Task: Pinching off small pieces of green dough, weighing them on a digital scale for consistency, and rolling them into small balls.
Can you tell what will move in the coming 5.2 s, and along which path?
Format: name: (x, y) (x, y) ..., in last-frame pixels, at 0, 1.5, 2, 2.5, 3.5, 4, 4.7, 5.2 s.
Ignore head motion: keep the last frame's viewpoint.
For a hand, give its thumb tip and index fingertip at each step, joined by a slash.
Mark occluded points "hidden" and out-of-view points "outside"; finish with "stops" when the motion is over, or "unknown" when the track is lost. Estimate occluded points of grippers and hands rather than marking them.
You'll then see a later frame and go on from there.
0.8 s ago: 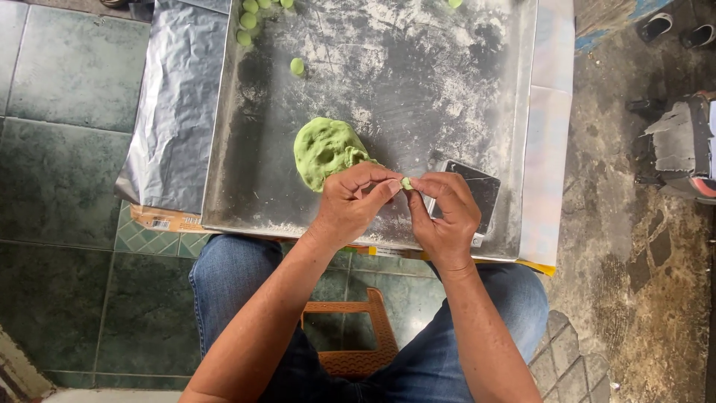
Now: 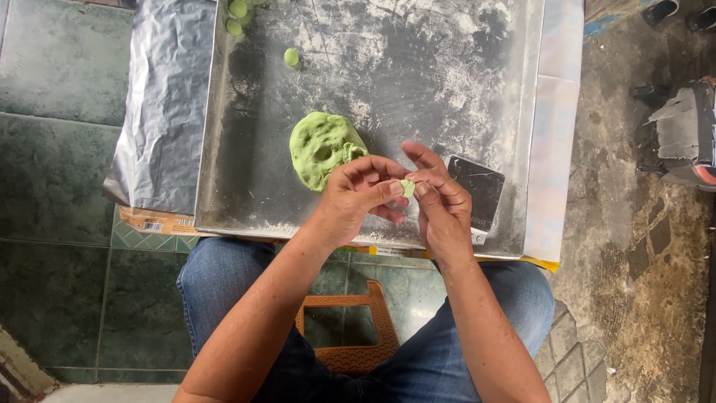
left hand: (403, 184)/(406, 171) (401, 178)/(398, 181) (401, 178)/(406, 170) (404, 191)/(408, 194) (405, 181)/(408, 183) (408, 193)/(401, 179) (404, 184)/(404, 172) (401, 177)/(402, 170)
right hand: (419, 178)/(409, 179) (398, 194)/(414, 166) (411, 179)/(418, 174) (420, 192)/(411, 178) (398, 190)/(402, 174) (404, 182)/(410, 183) (400, 191)/(414, 176) (406, 185)/(414, 178)

